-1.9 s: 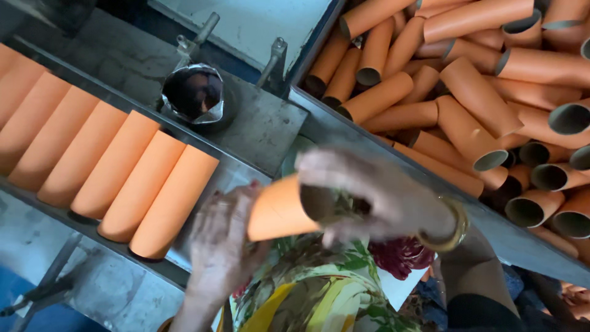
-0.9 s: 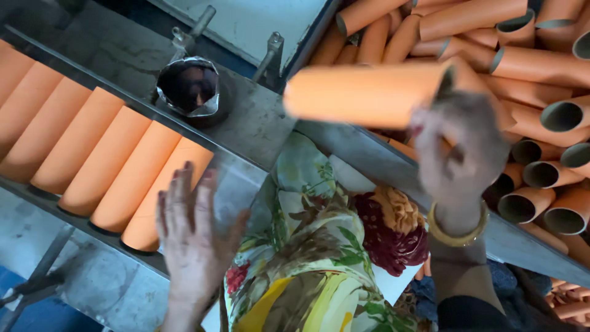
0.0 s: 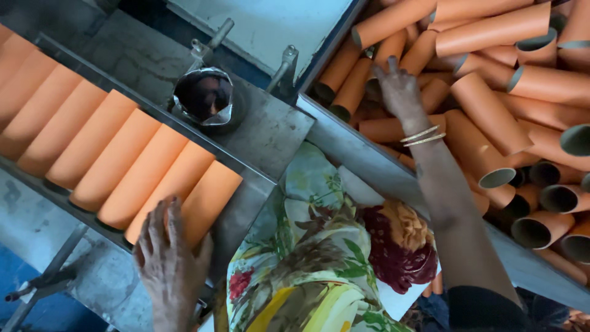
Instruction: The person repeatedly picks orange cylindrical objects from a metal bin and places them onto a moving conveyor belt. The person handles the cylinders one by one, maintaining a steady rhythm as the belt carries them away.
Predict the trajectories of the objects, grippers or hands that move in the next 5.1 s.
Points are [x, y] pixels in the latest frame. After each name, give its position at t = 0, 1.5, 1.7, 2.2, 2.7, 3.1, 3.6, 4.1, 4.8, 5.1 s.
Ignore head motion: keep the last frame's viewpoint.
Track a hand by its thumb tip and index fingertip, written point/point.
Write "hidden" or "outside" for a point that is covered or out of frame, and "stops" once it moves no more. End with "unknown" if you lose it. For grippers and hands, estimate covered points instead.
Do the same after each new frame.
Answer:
orange cardboard tube: [171, 189] [154, 175] [155, 173] [92, 159] stops
orange cardboard tube: [208, 201] [191, 186] [191, 186] [48, 156] stops
orange cardboard tube: [387, 53] [402, 113] [422, 135] [304, 235] [190, 186] [145, 184] [75, 169] stops
orange cardboard tube: hidden hidden hidden [438, 107] [394, 100] [388, 97] [239, 238] [160, 191] [107, 192] [103, 195]
orange cardboard tube: hidden hidden hidden hidden hidden [374, 86] [374, 86] [374, 86] [370, 101] [381, 97]
left hand: [208, 237]/[171, 199] [194, 215]/[151, 186] [194, 214]/[150, 185] [266, 247]/[263, 202] [196, 218]/[160, 185] [199, 222]/[166, 192] [279, 245]/[267, 205] [187, 218]/[150, 186] [182, 214]/[151, 187] [183, 214]/[152, 187]
right hand: [387, 83]/[377, 66] [438, 117]/[432, 101] [470, 148]/[470, 131] [343, 207]/[329, 208] [397, 140]/[415, 101] [404, 122]/[421, 94] [329, 263]/[325, 215] [361, 133]/[343, 116] [386, 89]/[378, 81] [407, 81]/[397, 73]

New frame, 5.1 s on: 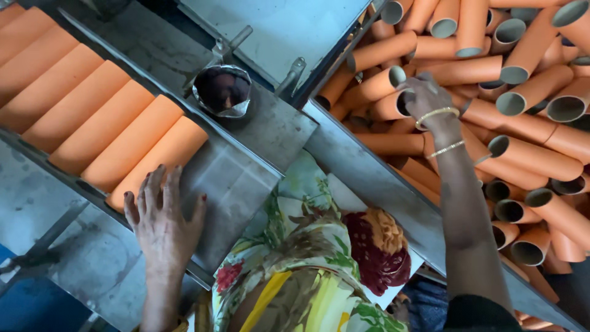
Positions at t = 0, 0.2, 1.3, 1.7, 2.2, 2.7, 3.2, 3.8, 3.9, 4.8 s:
orange cardboard tube: [160, 162] [162, 164] [178, 107] [178, 107] [178, 107] [178, 107] [178, 107] [178, 107] [178, 107] hidden
orange cardboard tube: [392, 106] [384, 103] [254, 148] [180, 148] [175, 148] [178, 125] stops
orange cardboard tube: hidden hidden hidden hidden [393, 78] [409, 90] [265, 146] [213, 141] [223, 110] [223, 110]
orange cardboard tube: hidden hidden hidden hidden hidden hidden [429, 118] [439, 114] [443, 106] [197, 156]
orange cardboard tube: hidden hidden [406, 69] [406, 69] [406, 69] [406, 69] [406, 69] [406, 69] [406, 69] [391, 75]
left hand: [202, 199]/[175, 168] [202, 199]/[175, 170] [232, 198]/[214, 155] [170, 193]/[136, 163] [178, 188]/[146, 160] [257, 200]/[240, 160] [217, 197]/[195, 152] [202, 189]/[171, 152] [233, 197]/[204, 153] [191, 193]/[157, 157]
right hand: [410, 96]/[401, 88] [393, 87]/[386, 73] [360, 100]/[361, 80] [391, 82]/[400, 56] [402, 93]/[420, 67] [410, 121]/[440, 95] [423, 115]/[451, 91] [460, 120]/[467, 101] [457, 114]/[462, 100] [407, 77]/[427, 47]

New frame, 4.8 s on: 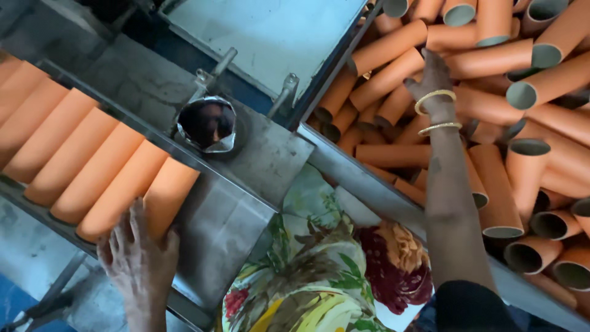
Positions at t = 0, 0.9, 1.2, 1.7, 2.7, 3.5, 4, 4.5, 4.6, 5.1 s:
orange cardboard tube: [168, 196] [94, 205] [94, 205] [94, 205] [94, 205] [94, 205] [94, 205] [94, 205] [94, 205] hidden
orange cardboard tube: [387, 78] [307, 200] [202, 204] [167, 190] [142, 192] [90, 211] stops
pair of orange cardboard tubes: hidden hidden hidden [387, 50] [389, 94] [213, 259] [185, 226] [166, 207] [165, 207] [90, 208]
orange cardboard tube: hidden [477, 112] [477, 112] [477, 112] [477, 112] [477, 112] [477, 112] [477, 112] [478, 112] [412, 123]
left hand: [173, 228]/[133, 198] [275, 246]/[255, 199] [207, 237]/[171, 194] [173, 223]/[139, 194] [168, 221]/[135, 198] [212, 269]/[161, 234] [205, 240]/[168, 198] [186, 228]/[149, 197] [186, 228]/[149, 198] [229, 241]/[192, 204]
right hand: [404, 79]/[423, 45] [343, 222]/[333, 221] [351, 103]/[347, 91] [361, 83]/[361, 71] [418, 74]/[422, 61] [266, 184]/[257, 178] [224, 187]/[209, 171] [414, 101]/[406, 89] [423, 105]/[416, 93] [451, 138]/[454, 130]

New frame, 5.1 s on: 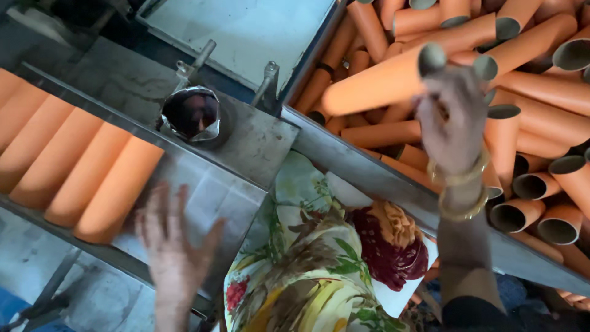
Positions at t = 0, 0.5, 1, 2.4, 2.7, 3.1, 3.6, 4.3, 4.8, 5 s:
orange cardboard tube: [383, 81] [202, 184] [163, 179] [117, 190] [97, 184] stops
pair of orange cardboard tubes: hidden hidden hidden [365, 99] [364, 102] [404, 69] [187, 200] [136, 174] [118, 172] [111, 172]
left hand: [221, 223]/[180, 188] [205, 218]/[169, 175] [167, 211]/[137, 180] [181, 211]/[147, 185] [180, 209]/[147, 186] [177, 214]/[145, 193] [224, 221]/[176, 176] [163, 204]/[122, 173] [163, 200]/[126, 174] [167, 204]/[130, 175]
right hand: [425, 99]/[426, 91] [337, 120]/[329, 116] [344, 107]/[344, 102] [389, 88]/[390, 81] [375, 97]/[379, 86] [432, 76]/[434, 72] [211, 162]/[206, 147] [399, 60]/[408, 40] [384, 77]/[388, 60] [399, 96]/[401, 84]

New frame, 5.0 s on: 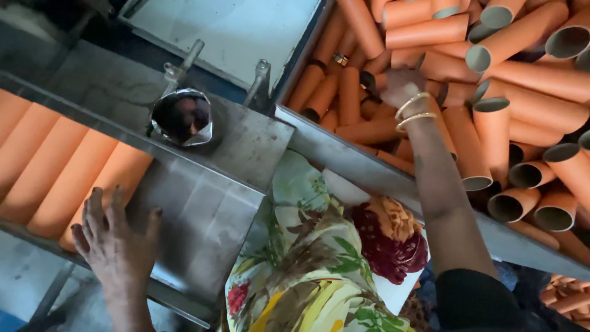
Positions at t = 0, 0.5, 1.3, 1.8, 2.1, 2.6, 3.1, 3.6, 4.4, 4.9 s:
pair of orange cardboard tubes: [92, 187] [49, 178] [49, 178] [49, 178] [49, 178] [49, 178] hidden hidden hidden hidden
orange cardboard tube: [383, 81] [414, 125] [116, 182] [114, 179] [111, 176] [64, 193] stops
orange cardboard tube: hidden [393, 102] [393, 102] [393, 94] [389, 95] [307, 150] [148, 181] [90, 173] [45, 183] [45, 183]
pair of orange cardboard tubes: hidden hidden hidden hidden hidden hidden [383, 122] [378, 120] [168, 184] [111, 190]
left hand: [157, 213]/[116, 186] [182, 215]/[143, 184] [124, 216]/[82, 185] [118, 210]/[80, 192] [128, 207]/[88, 191] [266, 220]/[241, 166] [151, 226]/[112, 184] [113, 214]/[71, 196] [162, 238]/[99, 192] [137, 225]/[97, 191]
right hand: [389, 90]/[390, 78] [427, 76]/[420, 71] [397, 90]/[410, 70] [397, 95]/[408, 74] [385, 100]/[395, 81] [341, 172]/[354, 161] [428, 119]/[434, 99] [415, 109]/[412, 102] [206, 152]/[192, 152] [236, 101]/[225, 99]

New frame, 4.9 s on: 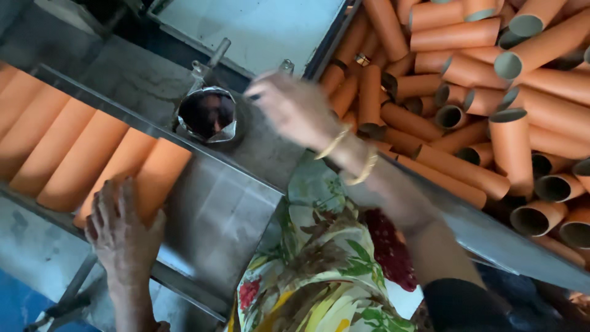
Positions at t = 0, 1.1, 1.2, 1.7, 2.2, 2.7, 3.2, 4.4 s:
pair of orange cardboard tubes: [138, 178] [88, 156] [88, 156] [88, 156] [88, 156] [88, 156] [88, 156] hidden
orange cardboard tube: [369, 97] [334, 112] [313, 168] [135, 169] [146, 169] [116, 160] [106, 174] [76, 164]
pair of orange cardboard tubes: hidden hidden hidden [332, 95] [337, 101] [344, 102] [405, 60] [143, 181]
left hand: [161, 213]/[126, 178] [262, 207]/[235, 162] [285, 210]/[266, 164] [148, 196]/[106, 178] [152, 194]/[106, 178] [150, 191]/[103, 175] [145, 195]/[105, 178] [171, 205]/[121, 175]
right hand: [261, 97]/[252, 95] [396, 100]/[374, 91] [342, 150]/[330, 140] [356, 83]/[351, 69] [345, 88]/[345, 61] [357, 88]/[362, 78] [446, 62]/[453, 64] [374, 96]/[374, 82]

